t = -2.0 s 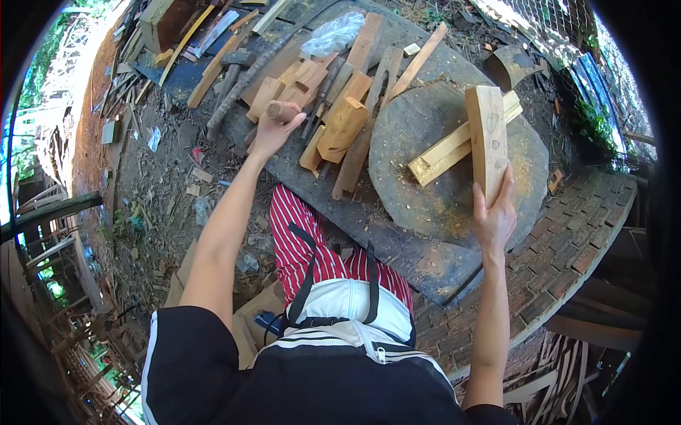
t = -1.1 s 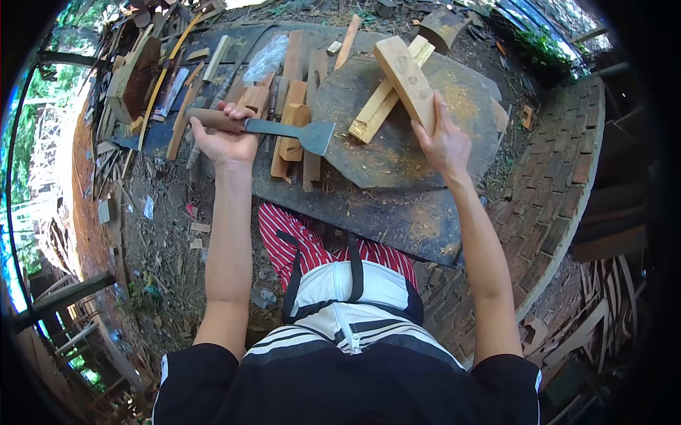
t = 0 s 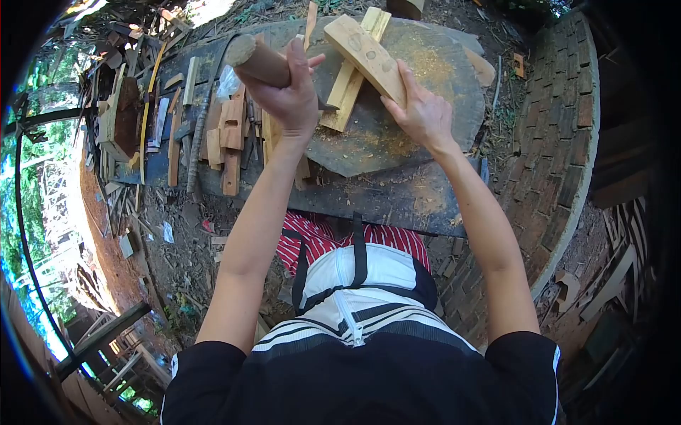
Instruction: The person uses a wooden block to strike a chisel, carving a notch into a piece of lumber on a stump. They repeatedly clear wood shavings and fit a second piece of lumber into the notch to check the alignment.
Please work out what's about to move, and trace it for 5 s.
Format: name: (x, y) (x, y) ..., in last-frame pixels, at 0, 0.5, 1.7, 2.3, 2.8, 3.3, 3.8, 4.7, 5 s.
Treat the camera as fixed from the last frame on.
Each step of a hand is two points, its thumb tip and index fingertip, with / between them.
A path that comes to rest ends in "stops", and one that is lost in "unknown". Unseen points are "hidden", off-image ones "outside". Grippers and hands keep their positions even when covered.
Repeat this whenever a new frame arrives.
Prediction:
wide chisel with wooden handle: (292, 83) (277, 68) (272, 106) (277, 114) (274, 77) (263, 81) (279, 76) (299, 77) (300, 56)
curved wooden block with knots: (367, 57) (368, 58) (369, 58) (368, 58) (368, 58) (368, 58) (368, 59) (369, 58) (391, 37)
left hand: (300, 41)/(262, 44) (252, 21)/(241, 35) (213, 76)/(250, 73) (242, 92)/(256, 91) (227, 46)/(222, 61) (216, 59)/(220, 70) (230, 41)/(249, 47) (305, 36)/(297, 51) (316, 25)/(305, 40)
right hand: (385, 99)/(401, 61) (385, 98)/(400, 61) (386, 98)/(401, 61) (386, 98)/(401, 61) (385, 98)/(400, 60) (387, 99)/(401, 61) (386, 99)/(400, 61) (386, 99)/(400, 61) (396, 67)/(416, 34)

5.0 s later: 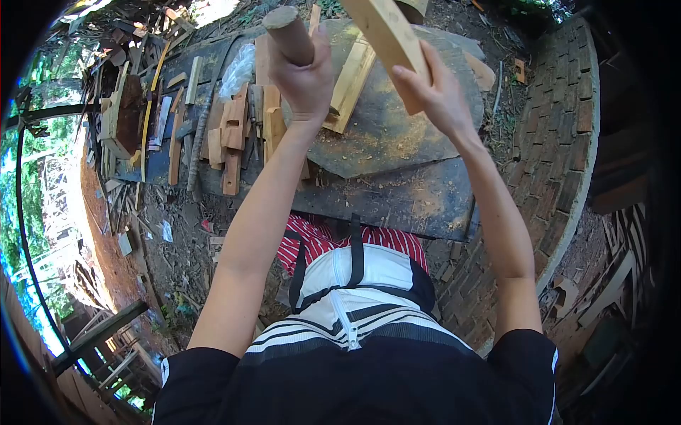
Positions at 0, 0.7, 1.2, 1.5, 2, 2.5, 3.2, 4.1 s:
wide chisel with wooden handle: (301, 57) (304, 65) (316, 48) (311, 45) (286, 60) (260, 111) (279, 99) (269, 117)
curved wooden block with knots: (390, 40) (272, 23) outside (395, 25) (357, 52) (356, 67) stops
left hand: (317, 28)/(306, 43) (331, 37)/(308, 39) (342, 38)/(318, 32) (341, 30)/(318, 28) (289, 20)/(278, 32) (212, 87)/(225, 99) (245, 55)/(251, 74) (233, 80)/(224, 92)
right hand: (395, 70)/(416, 38) (374, 117)/(363, 4) (376, 42)/outside (384, 60)/outside (377, 89)/(391, 47) (380, 108)/(386, 63) stops

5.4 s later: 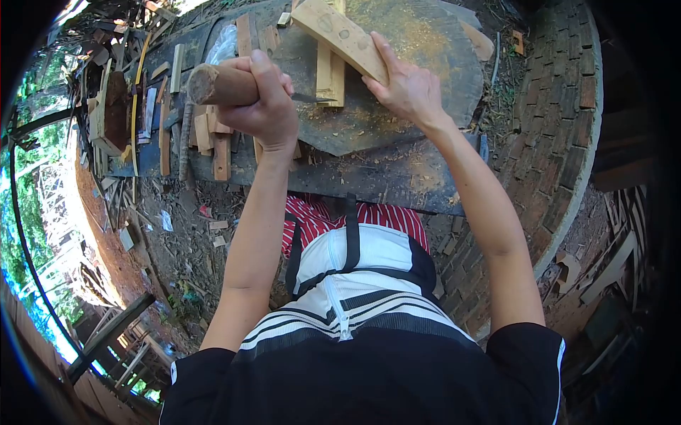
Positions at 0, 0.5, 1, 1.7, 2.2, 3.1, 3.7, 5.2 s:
wide chisel with wooden handle: (266, 90) (269, 96) (266, 91) (265, 93) (265, 94) (233, 95) (294, 53) (300, 18)
curved wooden block with knots: (342, 38) (341, 37) (341, 37) (215, 75) (151, 47) (353, 34) (353, 34) (371, 13)
grooved pale lumber piece: (331, 48) (331, 48) (331, 48) (331, 48) (338, 47) (351, 47) stops
left hand: (255, 51)/(254, 67) (279, 58)/(274, 73) (281, 53)/(282, 69) (266, 66)/(264, 58) (297, 64)/(277, 63) (179, 73)/(189, 79) (209, 4)/(268, 14) outside/(320, 8)
right hand: (368, 81)/(375, 36) (368, 79)/(375, 35) (368, 80)/(375, 35) (333, 134)/(291, 17) (335, 145)/outside (380, 76)/(385, 31) (380, 77)/(387, 33) (383, 44)/(398, 9)

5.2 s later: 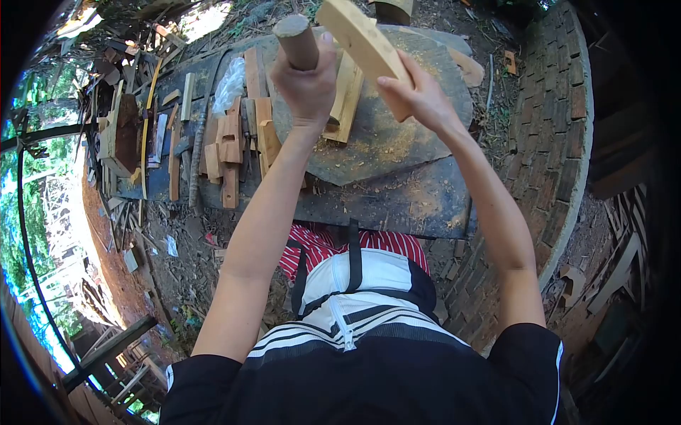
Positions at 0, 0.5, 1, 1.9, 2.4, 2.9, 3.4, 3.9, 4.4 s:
wide chisel with wooden handle: (304, 60) (305, 61) (309, 60) (323, 54) (319, 63) (298, 70) (316, 74) (329, 55) (333, 55)
curved wooden block with knots: (367, 51) (417, 49) (317, 24) (357, 74) (360, 74) (351, 69) (356, 70) (375, 34) (473, 63)
left hand: (327, 36)/(322, 50) (330, 45)/(316, 50) (334, 41)/(320, 47) (340, 15)/(330, 22) (355, 43)/(339, 53) (295, 19)/(286, 38) (325, 25)/(317, 43) (355, 33)/(341, 46) (358, 43)/(348, 40)

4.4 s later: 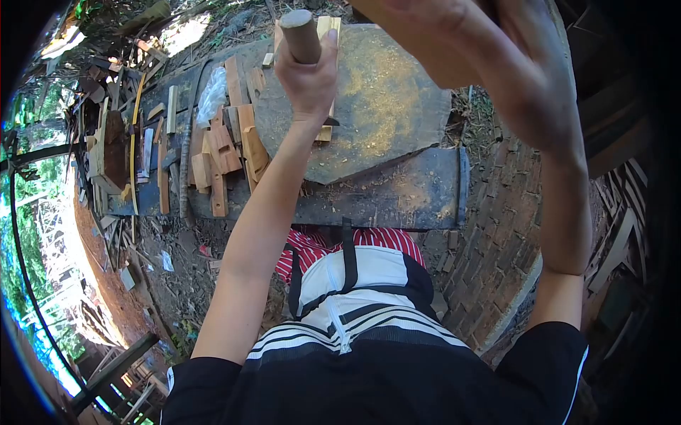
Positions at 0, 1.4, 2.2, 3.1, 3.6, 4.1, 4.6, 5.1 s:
wide chisel with wooden handle: (308, 55) (241, 101) (260, 87) (265, 75) (250, 73) (220, 116) (243, 92) (250, 87)
curved wooden block with knots: (426, 37) (319, 78) (321, 75) (258, 42) (320, 78) (311, 84) stops
grooved pale lumber piece: (331, 79) (318, 82) (316, 84) (316, 84) (308, 79) stops
left hand: (331, 42)/(322, 40) (202, 75)/(208, 90) (263, 48)/(257, 65) (286, 54)/(271, 55) (269, 45)/(262, 56) (212, 81)/(208, 95) (237, 54)/(231, 64) (262, 54)/(255, 65)
right hand: outside (348, 115)/(344, 70) (346, 109)/(345, 68) (320, 65)/outside (342, 109)/(350, 69) (337, 119)/(337, 76) stops

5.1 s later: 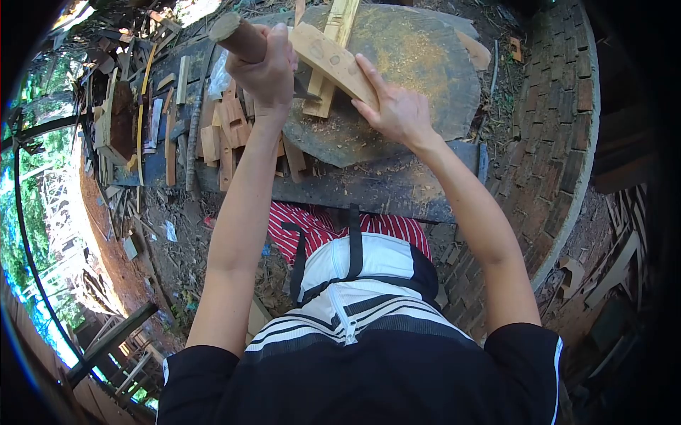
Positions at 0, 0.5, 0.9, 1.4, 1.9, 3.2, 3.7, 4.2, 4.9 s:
wide chisel with wooden handle: (268, 60) (265, 46) (269, 53) (286, 32) (247, 53) (233, 75) (228, 125) (235, 118) (241, 133)
curved wooden block with knots: (334, 64) outside (223, 35) (339, 55) (328, 57) stops
left hand: (284, 25)/(275, 37) (292, 27)/(286, 41) (294, 28)/(295, 41) (313, 12)/(304, 20) (249, 10)/(242, 21) (180, 59)/(184, 57) (197, 94)/(190, 112) (193, 89)/(201, 108) (223, 117)/(225, 124)
right hand: (356, 103)/(359, 56) (270, 8)/outside (259, 41)/outside (353, 83)/(356, 42) (358, 95)/(356, 49) stops

